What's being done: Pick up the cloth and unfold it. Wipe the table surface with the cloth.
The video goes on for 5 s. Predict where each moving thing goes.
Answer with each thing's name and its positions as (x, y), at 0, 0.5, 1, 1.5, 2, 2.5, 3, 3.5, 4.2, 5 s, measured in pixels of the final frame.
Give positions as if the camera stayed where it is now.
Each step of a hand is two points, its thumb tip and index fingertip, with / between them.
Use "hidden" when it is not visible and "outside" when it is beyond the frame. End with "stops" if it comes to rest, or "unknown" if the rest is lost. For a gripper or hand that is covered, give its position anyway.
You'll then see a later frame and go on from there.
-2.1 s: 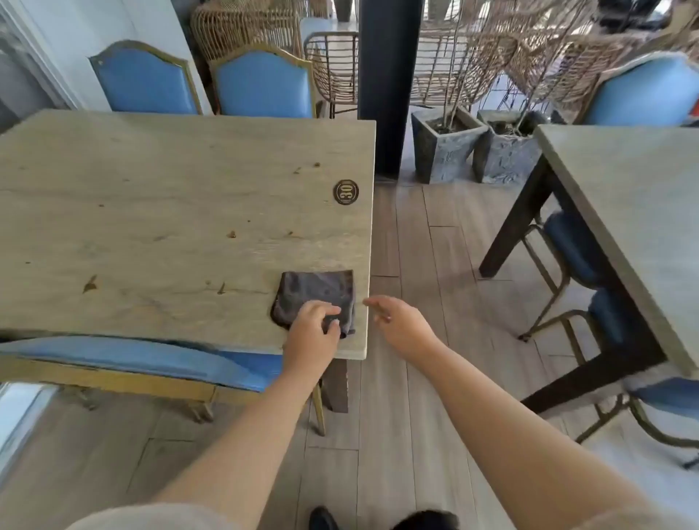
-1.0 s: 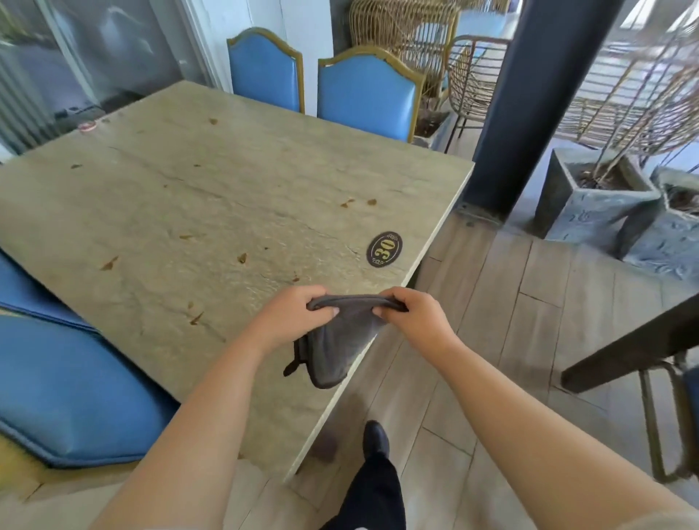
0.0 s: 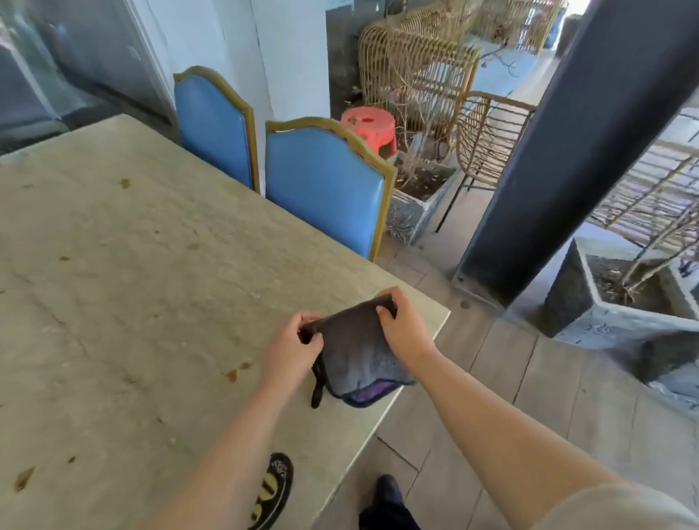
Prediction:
dark gray cloth: (360, 352) (345, 333) (297, 327) (233, 317) (197, 327) (228, 340) (323, 354) (386, 318) (298, 287) (225, 247)
left hand: (319, 333)/(320, 315) (279, 332)/(283, 318) (179, 402)/(164, 382) (168, 404)/(146, 380) (167, 406)/(134, 383) (166, 408)/(139, 384) (245, 393)/(237, 371) (301, 359)/(286, 336) (245, 321)/(209, 312) (245, 321)/(199, 316)
right hand: (381, 307)/(375, 301) (318, 334)/(328, 298) (272, 335)/(271, 303) (200, 330)/(208, 294) (169, 340)/(168, 310) (200, 355)/(198, 321) (291, 363)/(298, 324) (355, 316)/(369, 287) (289, 307)/(263, 290) (202, 255)/(195, 237)

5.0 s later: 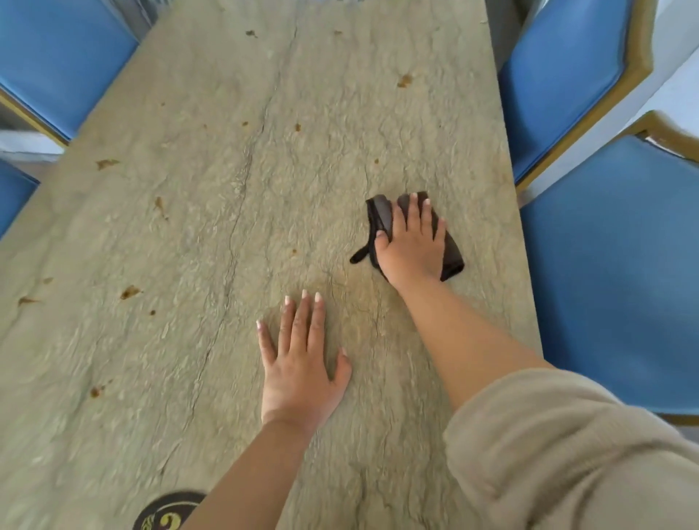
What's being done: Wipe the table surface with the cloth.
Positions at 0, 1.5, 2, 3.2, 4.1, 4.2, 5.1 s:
dark gray cloth: (413, 238) (425, 420) outside (393, 293) (424, 425) (383, 393) (481, 395)
left hand: (341, 349)/(314, 298) (325, 352)/(319, 310) (365, 482)/(363, 425) (327, 388)/(300, 340) (485, 446)/(458, 388) (438, 400)/(412, 351) (533, 384)/(498, 346)
right hand: (382, 229)/(397, 202) (384, 413)/(413, 366) (445, 506)/(487, 460) (359, 301)/(364, 264) (491, 377)/(464, 347) (497, 373)/(464, 346) (476, 294)/(440, 283)

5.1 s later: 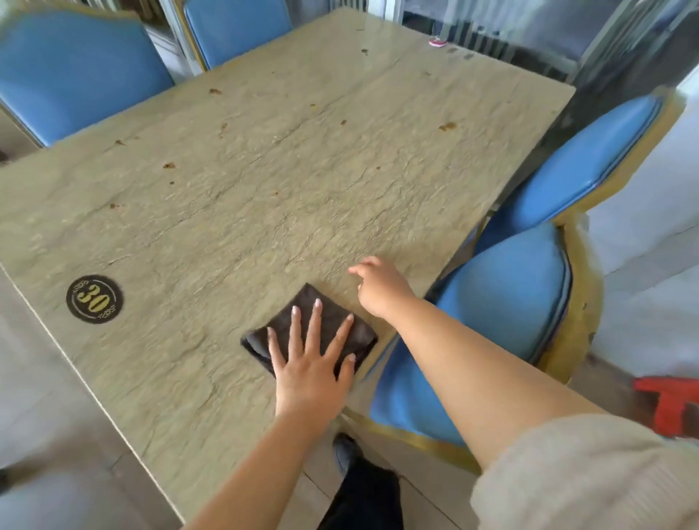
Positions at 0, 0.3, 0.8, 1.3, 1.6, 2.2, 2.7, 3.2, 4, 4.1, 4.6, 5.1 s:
dark gray cloth: (309, 335) (295, 279) (372, 265) (401, 215) (351, 170) (364, 174) (408, 205) (432, 176) (435, 169) (432, 152) (462, 169) (482, 137)
left hand: (352, 355)/(347, 316) (335, 289)/(325, 257) (408, 281)/(403, 249) (433, 224)/(422, 197) (382, 164)/(363, 148) (394, 169)/(376, 153) (365, 202)/(344, 195) (377, 200)/(344, 194) (402, 164)/(370, 159) (403, 164)/(373, 158) (412, 155)/(378, 163) (447, 128)/(418, 132)
right hand: (367, 281)/(351, 263) (379, 249)/(364, 231) (387, 193)/(374, 174) (420, 171)/(404, 165) (428, 164)/(411, 153) (426, 169)/(410, 157) (390, 216)/(375, 186) (412, 179)/(410, 156) (439, 180)/(411, 171) (433, 156)/(407, 150) (472, 180)/(443, 171) (486, 144)/(460, 137)

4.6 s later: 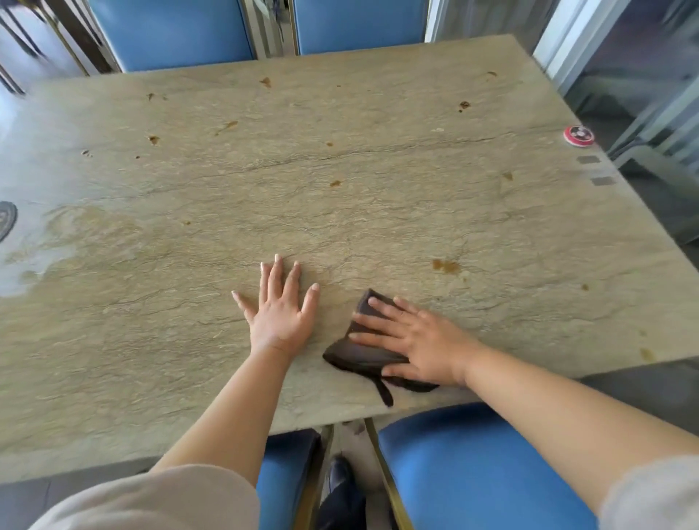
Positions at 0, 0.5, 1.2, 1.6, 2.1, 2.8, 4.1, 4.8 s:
dark gray cloth: (382, 343) (473, 315) (425, 209) (459, 238) (496, 299) (512, 245) (573, 253) (645, 249)
left hand: (315, 285)/(299, 261) (405, 278)/(383, 254) (402, 276)/(361, 250) (398, 277)/(362, 249) (439, 270)/(398, 244) (481, 270)/(450, 249) (615, 277)/(603, 238) (695, 273)/(683, 238)
right hand: (380, 367)/(355, 328) (466, 330)/(445, 293) (395, 211)/(404, 183) (444, 245)/(432, 217) (493, 317)/(465, 281) (491, 250)/(490, 216) (693, 275)/(674, 253) outside

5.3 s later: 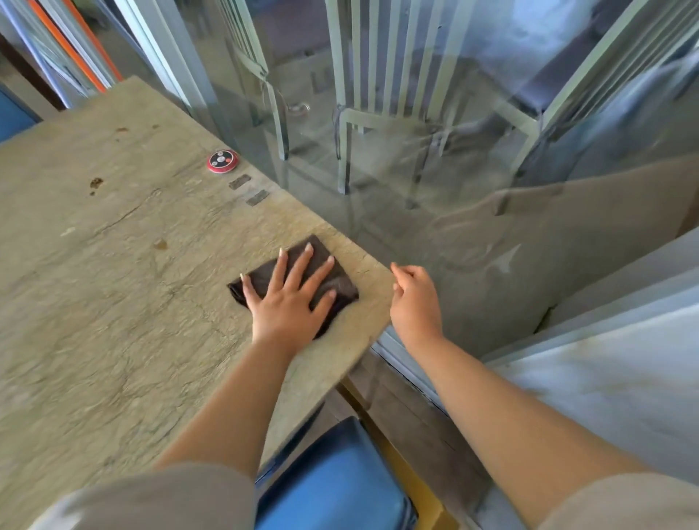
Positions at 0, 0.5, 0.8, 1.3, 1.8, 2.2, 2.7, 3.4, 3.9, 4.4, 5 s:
dark gray cloth: (294, 288) (321, 367) (282, 328) (173, 414) (96, 480) (94, 481) outside outside outside outside outside
left hand: (333, 289)/(328, 255) (349, 398)/(366, 362) (314, 325)/(314, 289) (206, 405)/(198, 361) (135, 466)/(124, 418) outside outside outside outside outside outside
right hand: (400, 282)/(396, 259) (404, 301)/(395, 266) (367, 307)/(350, 274) (259, 353)/(246, 314) (195, 380)/(189, 343) (38, 521)/(28, 459) outside outside outside outside outside

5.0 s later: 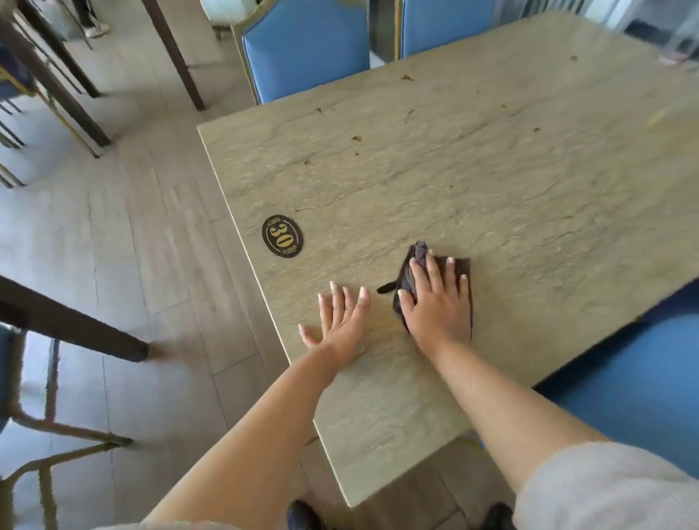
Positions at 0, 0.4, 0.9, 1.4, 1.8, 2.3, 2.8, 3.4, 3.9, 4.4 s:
dark gray cloth: (433, 297) (354, 385) (387, 245) (333, 210) (363, 211) (423, 181) (400, 196) (309, 195) (367, 186) (313, 200)
left hand: (368, 295)/(351, 286) (331, 289)/(337, 280) (306, 213)/(314, 201) (312, 173)/(317, 166) (356, 159)/(377, 153) (356, 168)/(378, 146) (352, 162)/(378, 155) (295, 140)/(314, 145) (301, 136)/(326, 138) (300, 134)/(326, 134)
right hand: (403, 292)/(414, 265) (324, 405)/(329, 360) (360, 235)/(384, 216) (320, 220)/(320, 197) (344, 207)/(364, 193) (409, 173)/(429, 160) (395, 181)/(421, 171) (294, 183)/(322, 174) (366, 166)/(394, 168) (312, 196)/(339, 184)

